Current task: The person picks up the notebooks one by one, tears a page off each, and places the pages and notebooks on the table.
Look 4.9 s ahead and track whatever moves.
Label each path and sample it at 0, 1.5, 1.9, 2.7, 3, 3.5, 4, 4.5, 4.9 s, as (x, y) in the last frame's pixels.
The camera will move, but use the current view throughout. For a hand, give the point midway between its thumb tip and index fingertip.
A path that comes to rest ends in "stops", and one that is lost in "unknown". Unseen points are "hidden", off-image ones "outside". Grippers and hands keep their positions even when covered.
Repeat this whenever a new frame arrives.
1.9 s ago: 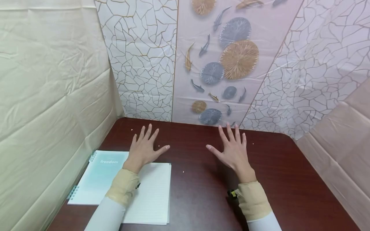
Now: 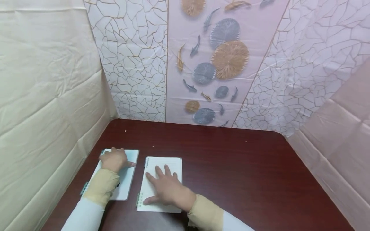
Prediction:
teal spiral notebook: (116, 175) (151, 163) (149, 163) (147, 162) (147, 162) (145, 162) (146, 162) (147, 163) (142, 163)
white notebook with translucent cover: (161, 184) (230, 167) stops
left hand: (133, 157) (164, 148) (169, 152) (168, 155) (168, 154) (167, 155) (167, 153) (162, 147) (145, 140)
right hand: (150, 186) (220, 163) (211, 149) (175, 156) (172, 162) (172, 163) (170, 158) (162, 166) (161, 167)

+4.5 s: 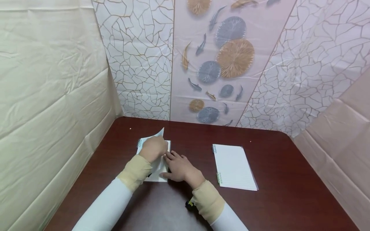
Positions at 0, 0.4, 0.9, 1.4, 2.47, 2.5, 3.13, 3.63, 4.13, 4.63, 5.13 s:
teal spiral notebook: (151, 160) (147, 160) (137, 159) (135, 159) (135, 159) (135, 159) (135, 159) (133, 159) stops
left hand: (167, 145) (150, 138) (116, 129) (104, 137) unknown

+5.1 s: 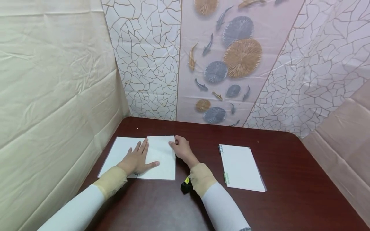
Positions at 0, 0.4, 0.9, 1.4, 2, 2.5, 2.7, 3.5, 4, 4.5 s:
white punched notebook page: (159, 157) (160, 157) (159, 156) (159, 156) (161, 156) (162, 156) (162, 157) (167, 157) (182, 153) (190, 156)
right hand: (174, 143) (175, 143) (174, 144) (177, 158) (178, 159) (178, 160) (178, 160) (184, 160) (200, 151) (208, 155)

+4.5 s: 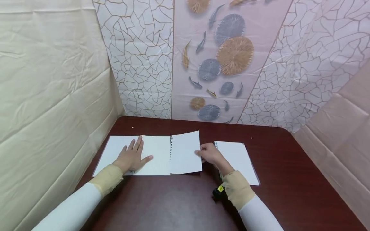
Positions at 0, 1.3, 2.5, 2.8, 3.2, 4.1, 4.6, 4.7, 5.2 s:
right hand: (203, 152) (201, 145) (159, 154) (159, 154) unknown

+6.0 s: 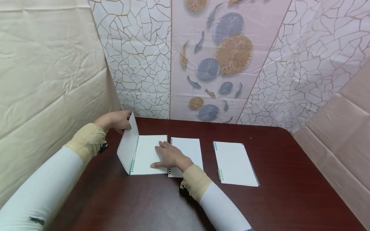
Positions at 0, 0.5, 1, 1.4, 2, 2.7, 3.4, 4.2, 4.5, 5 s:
teal spiral notebook: (139, 155) (145, 155) (148, 154) (149, 153) (148, 154) (146, 154) stops
left hand: (136, 120) (147, 123) (161, 129) (163, 134) (166, 140) (171, 133) (164, 125) (200, 122) (220, 132) (233, 152)

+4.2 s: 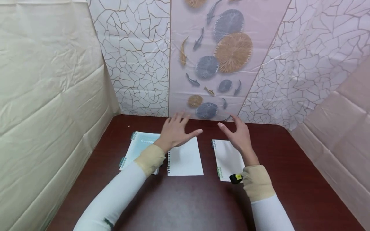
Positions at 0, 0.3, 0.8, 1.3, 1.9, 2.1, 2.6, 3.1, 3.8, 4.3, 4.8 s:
left hand: (199, 121) (220, 131) (232, 150) unknown
right hand: (228, 119) (237, 124) (246, 137) (249, 148) (251, 156) (252, 155) (252, 155) (251, 148) (231, 139) (220, 139) (227, 134)

